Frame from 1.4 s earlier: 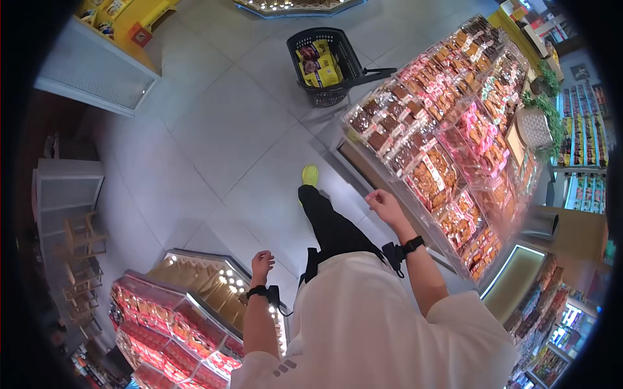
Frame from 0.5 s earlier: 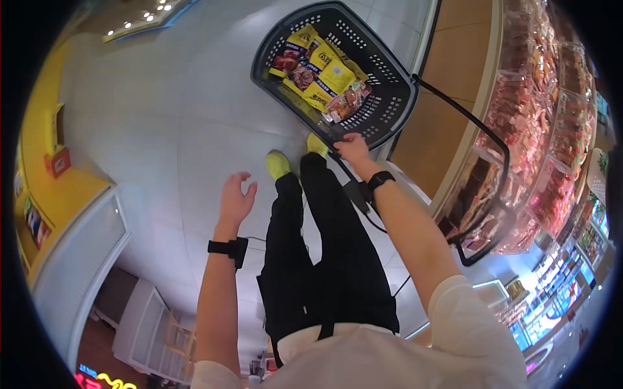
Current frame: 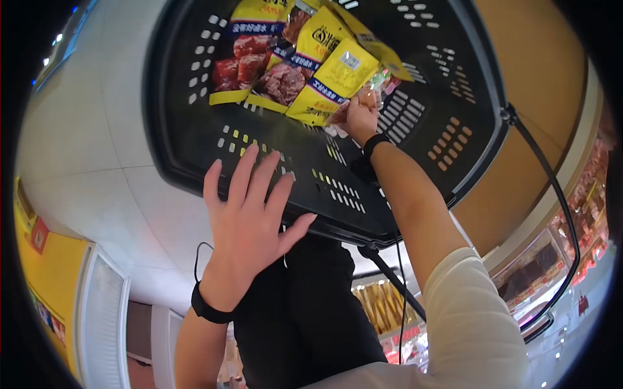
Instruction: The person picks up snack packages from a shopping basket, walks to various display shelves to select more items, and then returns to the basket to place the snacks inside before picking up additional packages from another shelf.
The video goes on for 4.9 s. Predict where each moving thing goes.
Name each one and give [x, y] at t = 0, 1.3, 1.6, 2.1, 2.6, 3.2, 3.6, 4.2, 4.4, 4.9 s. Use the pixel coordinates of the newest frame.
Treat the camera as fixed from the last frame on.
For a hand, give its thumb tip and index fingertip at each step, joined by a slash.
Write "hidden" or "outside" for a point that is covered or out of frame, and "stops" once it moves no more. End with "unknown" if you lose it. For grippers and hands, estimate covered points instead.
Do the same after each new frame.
orange snack packet with red label: [365, 99] [355, 102] [343, 120] [437, 196] outside outside outside hidden hidden hidden
left hand: [302, 213]/[286, 180] [307, 206]/[291, 182] [307, 206]/[290, 183] [330, 226]/[310, 186] unknown
right hand: [342, 122]/[353, 98] [335, 113]/[373, 86] [334, 119]/[349, 110] [425, 207]/[430, 188] unknown

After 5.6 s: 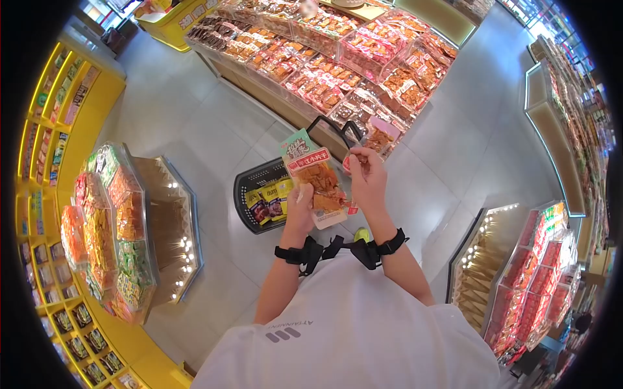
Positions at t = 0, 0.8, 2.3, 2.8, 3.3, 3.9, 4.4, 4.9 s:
long clear snack packet with green top: [302, 156] [333, 153] [291, 133] [327, 111] [321, 115] [335, 86] [381, 82] [415, 68]
pink-topped snack packet: [378, 139] [416, 132] [397, 74] [388, 47] hidden hidden hidden hidden
orange snack packet with red label: [317, 178] [345, 172] [309, 146] [347, 121] [346, 113] [377, 67] [455, 88] [459, 51]
narrow red-ended snack packet: hidden [361, 197] [330, 166] [375, 135] [373, 123] [384, 108] [414, 116] [446, 92]
flat brown dried tofu packet: hidden hidden hidden hidden hidden [354, 95] [394, 97] [428, 79]
left hand: [308, 185]/[310, 178] [342, 180]/[343, 174] [305, 153]/[305, 151] [354, 128]/[349, 126] [351, 121]/[346, 121] [362, 101]/[357, 101] [398, 100]/[395, 100] [433, 81]/[427, 81]
right hand: [354, 158]/[357, 147] [416, 156]/[414, 141] [411, 70]/[417, 68] [398, 48]/[398, 49] [356, 35]/[353, 41] [383, 68]/[383, 70] [461, 88]/[461, 88] [466, 55]/[463, 51]

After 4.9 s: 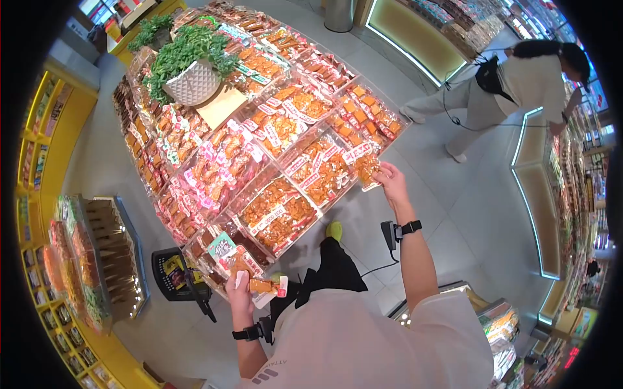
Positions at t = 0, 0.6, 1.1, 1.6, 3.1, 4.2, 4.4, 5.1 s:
long clear snack packet with green top: [225, 251] [293, 210] [339, 218] [343, 257] [376, 167] [356, 154] [331, 193] [264, 369]
orange snack packet with red label: [366, 165] [372, 92] [364, 137] hidden hidden hidden hidden hidden
narrow red-ended snack packet: [267, 286] [343, 224] [384, 202] [386, 229] [388, 147] [381, 147] [363, 177] [236, 320]
flat brown dried tofu packet: [242, 266] [313, 215] [356, 212] [359, 244] [369, 160] [368, 159] [347, 190] [280, 366]
left hand: [246, 273]/[242, 267] [321, 220]/[315, 219] [365, 210]/[357, 212] [370, 239]/[360, 241] [374, 165]/[376, 162] [376, 156]/[374, 157] [350, 189]/[351, 189] [277, 369]/[277, 363]
right hand: [375, 176]/[377, 162] [382, 88]/[379, 89] [372, 134]/[368, 134] [391, 216]/[380, 211] [398, 141]/[393, 140] [381, 154]/[375, 143] [372, 174]/[363, 162] [244, 324]/[249, 324]

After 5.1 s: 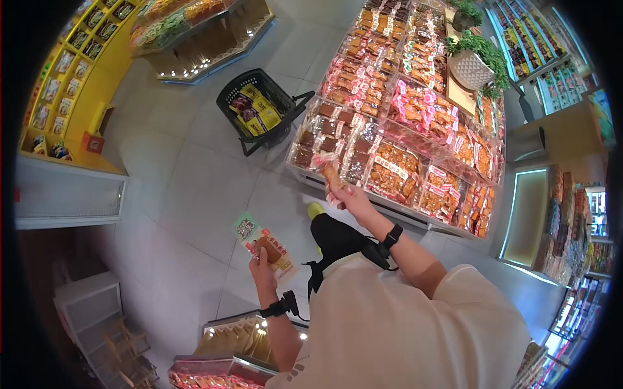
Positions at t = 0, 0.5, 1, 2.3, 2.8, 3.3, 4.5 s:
long clear snack packet with green top: [251, 233] [156, 173] [144, 116] [206, 33] [178, 25] [198, 8] outside
narrow red-ended snack packet: [331, 175] [326, 89] [337, 88] hidden hidden hidden hidden
flat brown dried tofu packet: [268, 249] [166, 185] [149, 127] [207, 38] [170, 31] [212, 4] outside
left hand: [264, 248]/[268, 244] [159, 183]/[167, 184] [145, 123]/[151, 126] [200, 40]/[205, 41] [168, 34]/[170, 36] [197, 10]/[199, 12] outside
right hand: [334, 186]/[330, 192] [321, 93]/[321, 93] [330, 86]/[339, 91] [205, 42]/[210, 43] [173, 23]/[175, 26] [207, 5]/[210, 7] outside

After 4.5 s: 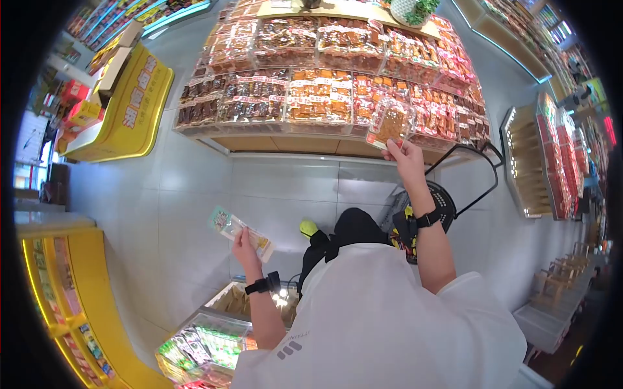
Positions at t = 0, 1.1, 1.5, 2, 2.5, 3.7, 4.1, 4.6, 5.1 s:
long clear snack packet with green top: [240, 233] [190, 102] [155, 102] [172, 89] [165, 197] [171, 345] [180, 342] [189, 353] [157, 345]
flat brown dried tofu packet: [390, 124] [235, 47] hidden hidden hidden hidden hidden hidden hidden
left hand: [245, 230]/[247, 228] [194, 105]/[176, 105] [159, 111]/[158, 107] [162, 91]/[157, 75] [146, 201]/[148, 200] [171, 342]/[173, 341] [176, 337]/[178, 336] [183, 345]/[187, 345] [160, 347]/[161, 346]
right hand: [390, 141]/[387, 148] [231, 55]/[229, 59] [189, 50]/[192, 64] [182, 94]/[184, 92] [171, 190]/[174, 191] [156, 346]/[156, 349] [177, 341]/[180, 341] [179, 341]/[183, 340] [145, 335]/[148, 335]

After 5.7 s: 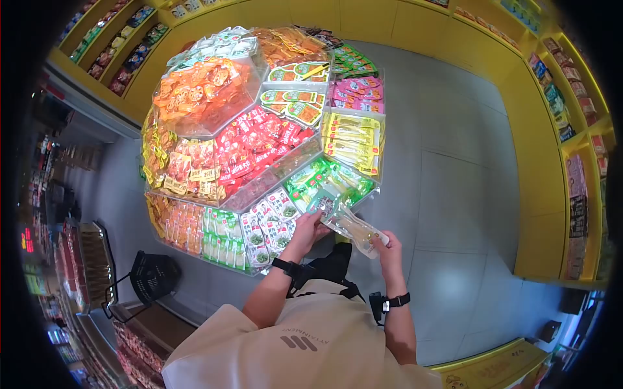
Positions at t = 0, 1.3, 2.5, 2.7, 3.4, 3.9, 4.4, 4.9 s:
long clear snack packet with green top: [349, 224] [439, 88] outside outside [230, 5] [190, 32] [137, 76] [112, 127]
left hand: [318, 209]/[327, 213] [430, 101]/[426, 104] outside outside [234, 1]/[229, 6] [193, 27]/[191, 32] [138, 71]/[138, 76] [111, 126]/[112, 130]
right hand: [373, 239]/[374, 235] [455, 100]/[449, 100] outside outside outside [186, 21]/[184, 22] [161, 54]/[161, 57] [108, 121]/[107, 125]

